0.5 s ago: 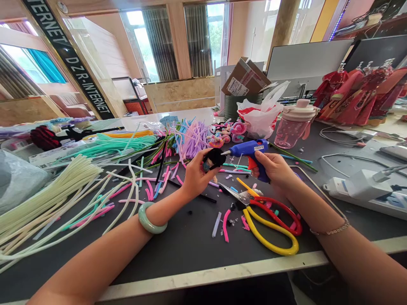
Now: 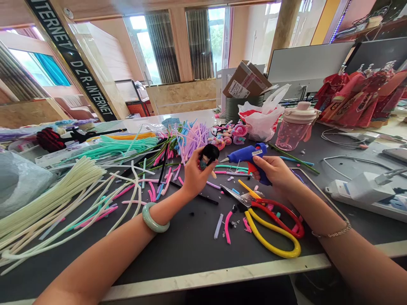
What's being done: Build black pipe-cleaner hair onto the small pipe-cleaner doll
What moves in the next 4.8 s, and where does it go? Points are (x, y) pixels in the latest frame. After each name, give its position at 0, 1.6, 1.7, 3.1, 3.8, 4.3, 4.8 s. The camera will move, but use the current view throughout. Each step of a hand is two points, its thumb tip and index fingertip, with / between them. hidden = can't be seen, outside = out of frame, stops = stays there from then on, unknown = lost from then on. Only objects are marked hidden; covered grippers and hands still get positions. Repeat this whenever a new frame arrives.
small pipe-cleaner doll with black hair: (207, 158) (132, 119) (129, 119) (171, 118) (195, 129) (206, 139) (208, 144)
black pipe cleaner: (205, 197) (205, 197) (205, 197) (264, 127) (278, 141) (261, 143) (266, 144)
left hand: (215, 161)/(208, 150) (139, 112)/(132, 107) (137, 111)/(129, 106) (170, 125)/(150, 92) (188, 136)/(184, 110) (198, 145)/(207, 135) (200, 149)/(202, 145)
right hand: (251, 155)/(255, 171) (226, 180)/(226, 181) (214, 187)/(213, 188) (325, 116)/(312, 116) (351, 149)/(325, 145) (319, 138)/(296, 139) (330, 135)/(308, 134)

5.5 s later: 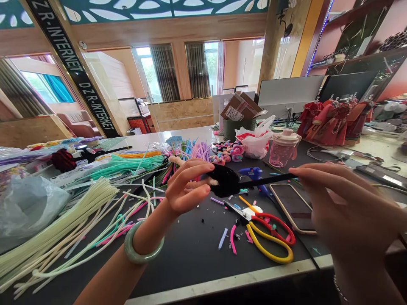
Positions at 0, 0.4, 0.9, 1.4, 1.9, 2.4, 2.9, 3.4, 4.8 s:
small pipe-cleaner doll with black hair: (218, 180) (218, 177) (219, 176) (217, 172) (210, 168) (206, 167) (206, 169) (208, 170) (209, 173)
black pipe cleaner: (265, 180) (258, 178) (259, 174) (253, 167) (238, 161) (227, 164) (216, 170) (215, 171) (217, 174)
left hand: (211, 186)/(213, 197) (213, 182)/(219, 177) (215, 180)/(220, 183) (214, 177)/(218, 176) (216, 176)/(205, 162) (215, 170)/(199, 160) (214, 170)/(199, 160) (213, 169)/(199, 161) (215, 173)/(206, 167)
right hand: (300, 176)/(286, 177) (296, 176)/(280, 178) (298, 173)/(279, 173) (281, 165)/(270, 164) (255, 169)/(246, 167) (239, 175)/(230, 173) (224, 182)/(214, 174) (219, 183)/(211, 175) (219, 182)/(213, 178)

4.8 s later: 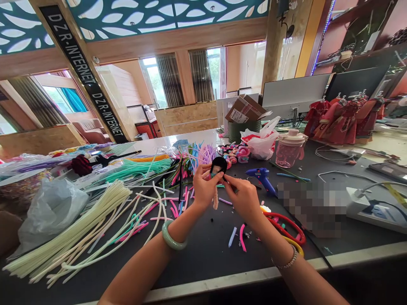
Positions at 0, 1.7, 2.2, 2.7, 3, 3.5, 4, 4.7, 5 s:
small pipe-cleaner doll with black hair: (217, 173) hidden (201, 206) (213, 189) (212, 176) (208, 177) (213, 177) (216, 178) (214, 175)
scissors with red and yellow handles: (275, 226) (275, 226) (268, 223) (269, 224) (268, 224) (270, 216) (269, 210) (262, 208) (264, 210)
black pipe cleaner: (225, 175) hidden (183, 206) (193, 200) (200, 190) (206, 191) (210, 189) stops
right hand: (227, 182)/(220, 178) (262, 208)/(264, 210) (278, 226)/(277, 219) (275, 231)/(275, 223) (278, 235)/(275, 228) (284, 226)/(284, 221) (258, 220)/(259, 204) (251, 216)/(250, 209) (253, 216)/(253, 211)

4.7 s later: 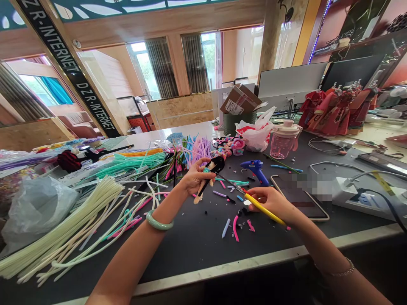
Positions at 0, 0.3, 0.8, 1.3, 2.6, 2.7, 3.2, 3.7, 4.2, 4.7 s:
small pipe-cleaner doll with black hair: (209, 171) (207, 169) (201, 164) (215, 171) (206, 188) stops
scissors with red and yellow handles: (254, 201) (256, 202) (254, 207) (261, 211) stops
black pipe cleaner: (204, 186) (204, 184) (205, 180) (217, 186) (233, 171) (233, 174) (237, 189) (237, 200) (240, 194) (240, 194)
left hand: (218, 177)/(210, 162) (216, 174)/(206, 160) (212, 166)/(197, 153) (226, 175)/(209, 160) (213, 163)/(211, 171) (218, 163)/(219, 172) (240, 194)/(236, 194) (251, 207)/(239, 203) (251, 194)/(239, 194) (247, 191)/(239, 191)
right hand: (243, 208)/(243, 201) (246, 208)/(246, 203) (252, 205)/(255, 201) (217, 175)/(220, 179) (251, 183)/(244, 182) (252, 185)/(244, 184) (242, 193)/(240, 187) (246, 190)/(241, 193) (248, 190)/(243, 190) (250, 193)/(242, 195)

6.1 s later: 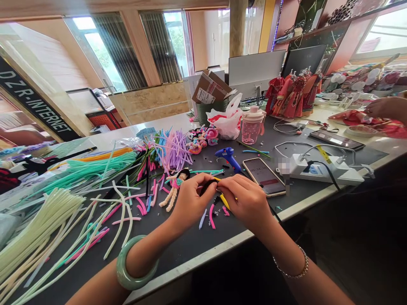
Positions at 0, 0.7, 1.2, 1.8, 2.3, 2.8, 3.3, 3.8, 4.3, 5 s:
black pipe cleaner: (214, 186) (220, 192) (217, 191) (217, 182) (220, 186) (222, 190) (217, 195) (220, 193) (226, 186) (227, 217)
left hand: (217, 185)/(218, 188) (225, 198)/(223, 204) (222, 197)/(221, 201) (216, 182)/(216, 184) (223, 190)/(224, 192) (222, 194)/(223, 199) (217, 190)/(219, 197) (218, 193)/(218, 201) (220, 186)/(217, 198) (221, 192)/(212, 208)
right hand: (221, 185)/(216, 192) (225, 191)/(228, 197) (231, 190)/(224, 190) (226, 189)/(219, 186) (228, 186)/(221, 186) (227, 187)/(220, 188) (222, 190)/(217, 189) (225, 192)/(221, 194) (229, 187)/(226, 185) (223, 192)/(218, 195)

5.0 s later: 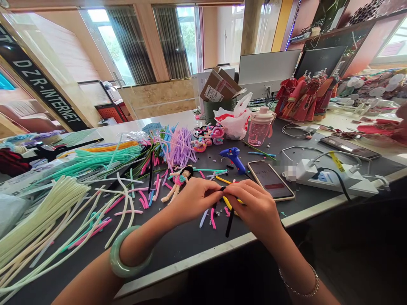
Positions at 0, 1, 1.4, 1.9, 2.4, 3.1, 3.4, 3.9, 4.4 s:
black pipe cleaner: (230, 219) (224, 220) (225, 218) (226, 215) (235, 219) (226, 217) (223, 216) (222, 217) (221, 214)
left hand: (225, 193)/(215, 208) (224, 197)/(207, 205) (228, 200)/(222, 206) (228, 195)/(222, 203) (226, 199)/(222, 205) (239, 204)/(228, 211) (238, 201)/(227, 210) (232, 200)/(223, 210) (224, 203)/(213, 211)
right hand: (227, 192)/(221, 195) (226, 195)/(222, 193) (227, 196)/(224, 202) (228, 196)/(226, 202) (228, 199)/(225, 206) (237, 196)/(226, 197) (238, 195)/(228, 194) (236, 195)/(227, 197) (233, 196)/(226, 197)

